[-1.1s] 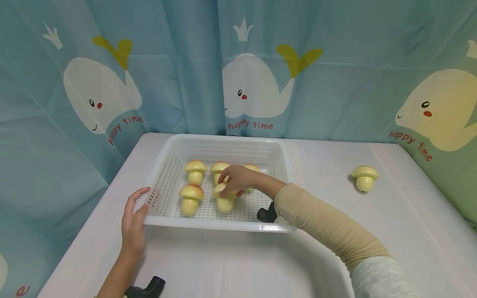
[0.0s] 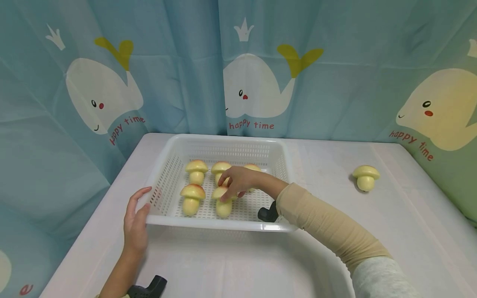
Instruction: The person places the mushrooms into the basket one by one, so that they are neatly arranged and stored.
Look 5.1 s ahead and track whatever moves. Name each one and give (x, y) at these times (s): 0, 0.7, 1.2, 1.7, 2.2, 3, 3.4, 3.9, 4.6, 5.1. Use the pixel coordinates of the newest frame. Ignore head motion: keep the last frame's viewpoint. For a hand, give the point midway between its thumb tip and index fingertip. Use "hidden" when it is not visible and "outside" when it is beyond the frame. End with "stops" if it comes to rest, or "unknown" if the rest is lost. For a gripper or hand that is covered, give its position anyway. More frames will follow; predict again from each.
right hand: (219, 194) (230, 170) (248, 162) (266, 158) (283, 156) (312, 154) (327, 152) (341, 151) (353, 153) (359, 157)

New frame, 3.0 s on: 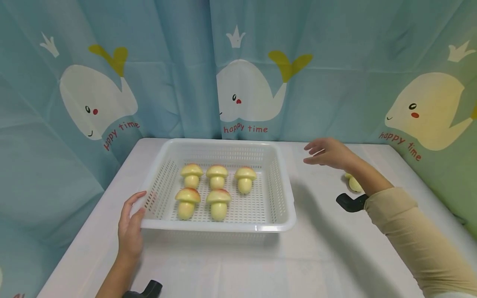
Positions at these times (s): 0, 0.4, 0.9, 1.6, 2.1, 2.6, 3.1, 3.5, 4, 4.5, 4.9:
pale yellow toy mushroom: (354, 181) (354, 181) (354, 181) (354, 181) (354, 181) (354, 181) (357, 179) (357, 179) (353, 176) (342, 174) (334, 172)
right hand: (304, 156) (318, 153) (332, 152) (344, 154) (349, 157) (353, 166) (354, 171) (353, 171) (349, 169) (339, 166) (332, 164)

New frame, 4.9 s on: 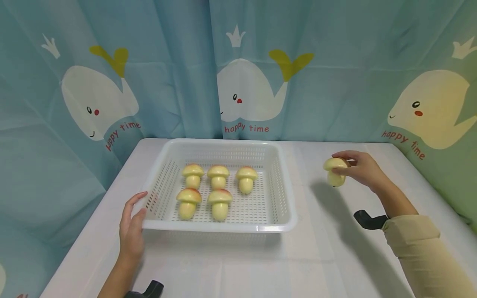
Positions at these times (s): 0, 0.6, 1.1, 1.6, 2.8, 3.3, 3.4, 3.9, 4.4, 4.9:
pale yellow toy mushroom: (335, 171) (329, 173) (324, 176) (312, 176) (268, 188) (256, 194) (255, 195) (251, 196) (252, 200) (253, 204)
right hand: (333, 164) (326, 166) (320, 169) (309, 170) (264, 182) (252, 190) (250, 190) (246, 189) (246, 194) (247, 198)

